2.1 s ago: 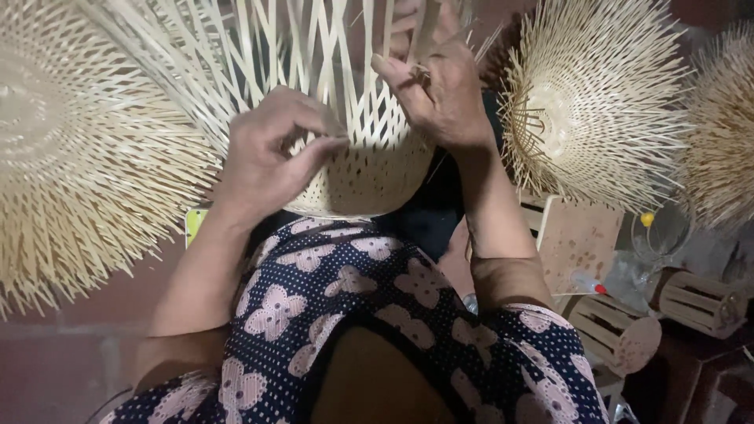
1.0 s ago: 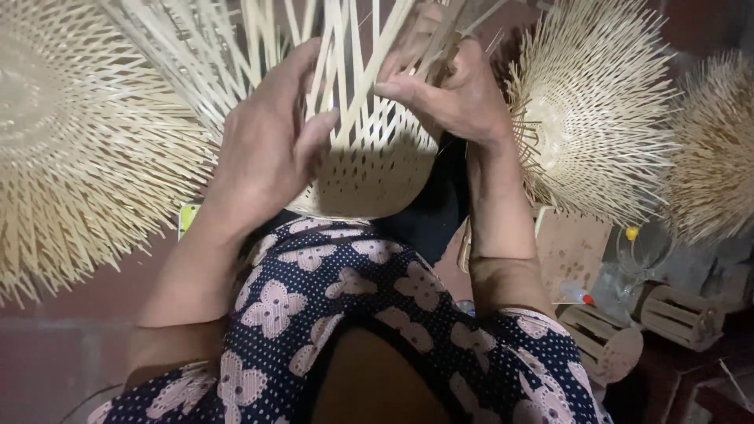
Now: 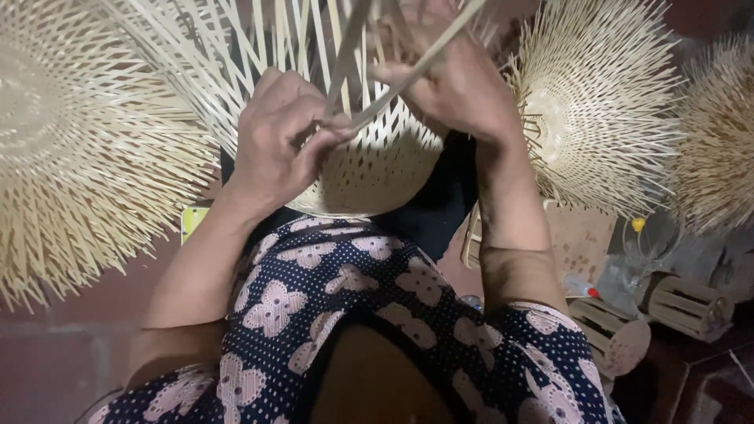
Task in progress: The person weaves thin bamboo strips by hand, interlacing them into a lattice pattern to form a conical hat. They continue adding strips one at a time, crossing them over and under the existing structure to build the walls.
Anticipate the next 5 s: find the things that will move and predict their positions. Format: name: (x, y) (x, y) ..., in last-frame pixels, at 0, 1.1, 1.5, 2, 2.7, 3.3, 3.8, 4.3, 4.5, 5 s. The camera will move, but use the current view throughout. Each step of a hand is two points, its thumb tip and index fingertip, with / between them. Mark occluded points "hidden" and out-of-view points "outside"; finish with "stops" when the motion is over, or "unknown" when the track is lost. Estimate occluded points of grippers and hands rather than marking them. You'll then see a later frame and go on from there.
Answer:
partly woven bamboo hat: (351, 141) (344, 141) (345, 142) (346, 142) (344, 142) (345, 144) (345, 142) (335, 140) stops
left hand: (351, 129)/(338, 128) (348, 123)/(336, 120) (344, 130)/(334, 123) (346, 125)/(338, 119) (345, 130)/(337, 112) (343, 130)/(329, 122) (341, 124)/(333, 125) (336, 118)/(334, 110) (339, 126)/(340, 107) (344, 138)/(328, 124)
right hand: (371, 77)/(371, 39) (370, 117)/(368, 102) (375, 113)/(379, 86) (372, 99)/(368, 74) (372, 91)/(382, 79) (370, 100)/(375, 85) (353, 96)/(347, 65) (369, 128)/(362, 105) (367, 131)/(358, 101) (367, 133)/(369, 106)

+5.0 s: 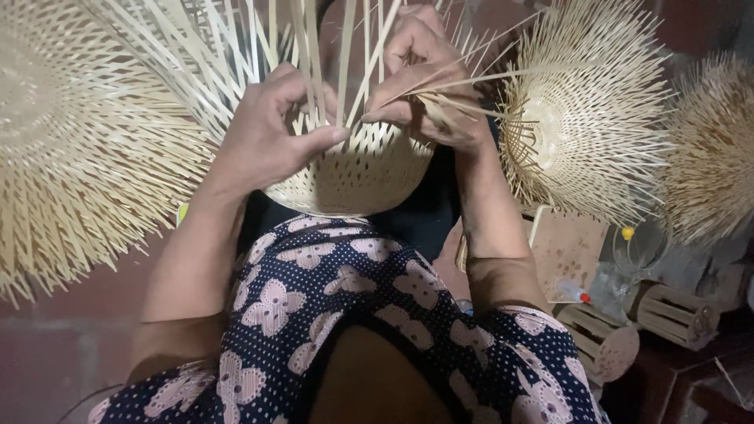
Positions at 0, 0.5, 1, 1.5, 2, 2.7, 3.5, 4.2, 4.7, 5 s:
left hand: (349, 139)/(333, 124) (350, 135)/(341, 124) (351, 132)/(342, 128) (348, 127)/(334, 113) (349, 136)/(340, 110) (350, 144)/(338, 103) (350, 112)/(357, 124) (352, 124)/(358, 132) (351, 112)/(341, 109) (349, 116)/(342, 115)
right hand: (373, 134)/(374, 107) (371, 117)/(358, 79) (387, 59)/(381, 58) (373, 76)/(377, 60) (366, 75)/(373, 40) (366, 67)/(366, 43) (358, 82)/(382, 76) (357, 92)/(382, 58) (382, 132)/(372, 105) (371, 62)/(392, 45)

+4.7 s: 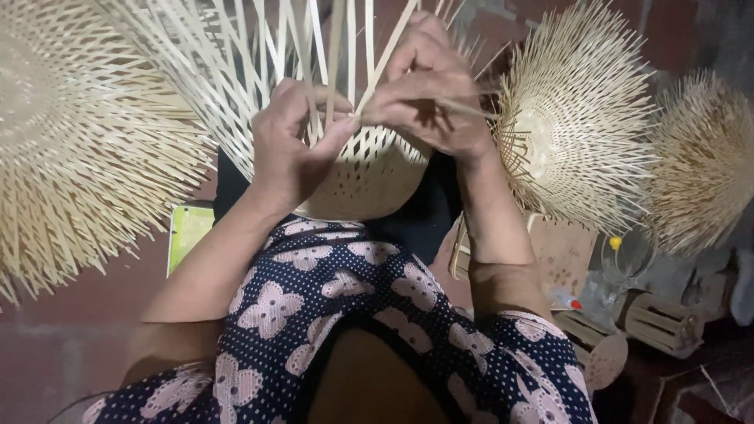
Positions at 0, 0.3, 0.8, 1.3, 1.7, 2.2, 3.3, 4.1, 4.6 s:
left hand: (353, 120)/(343, 117) (350, 124)/(344, 122) (367, 112)/(369, 116) (374, 126)/(379, 128) (375, 123)/(368, 107) (350, 127)/(354, 107) (362, 123)/(350, 112) (363, 99)/(353, 94) (355, 125)/(346, 124)
right hand: (382, 138)/(373, 113) (373, 72)/(393, 56) (404, 69)/(414, 34) (377, 85)/(384, 89) (381, 81)/(382, 71) (370, 77)/(372, 68) (377, 124)/(383, 104) (377, 60)/(381, 51) (377, 72)/(374, 53)

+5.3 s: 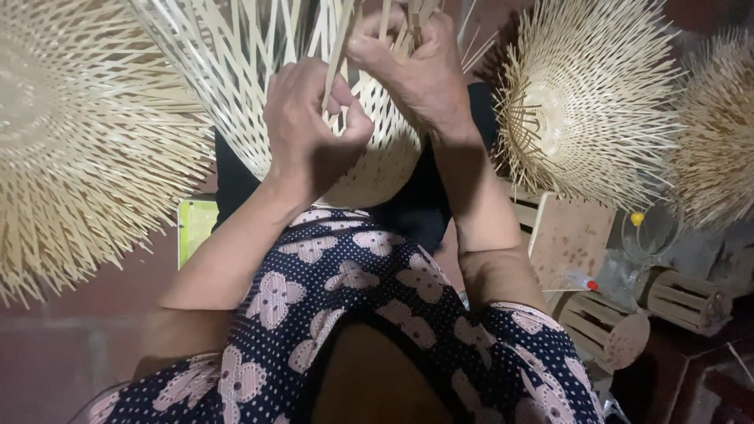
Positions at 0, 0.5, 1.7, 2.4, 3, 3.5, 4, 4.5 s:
partly woven bamboo hat: (339, 122) (349, 116) (369, 103) (360, 122) (358, 130) (355, 131) stops
left hand: (341, 107)/(335, 105) (365, 113)/(372, 106) (337, 54)/(327, 38) (375, 106)/(362, 65) (375, 115)/(366, 110) (359, 109)/(356, 99) (361, 115)/(372, 123) (373, 128)/(374, 127)
right hand: (354, 45)/(352, 43) (382, 67)/(387, 47) (460, 51)/(460, 57) (427, 76)/(425, 76) (408, 68)/(406, 17) (399, 80)/(404, 55) (397, 63)/(400, 41) (364, 103)/(365, 63)

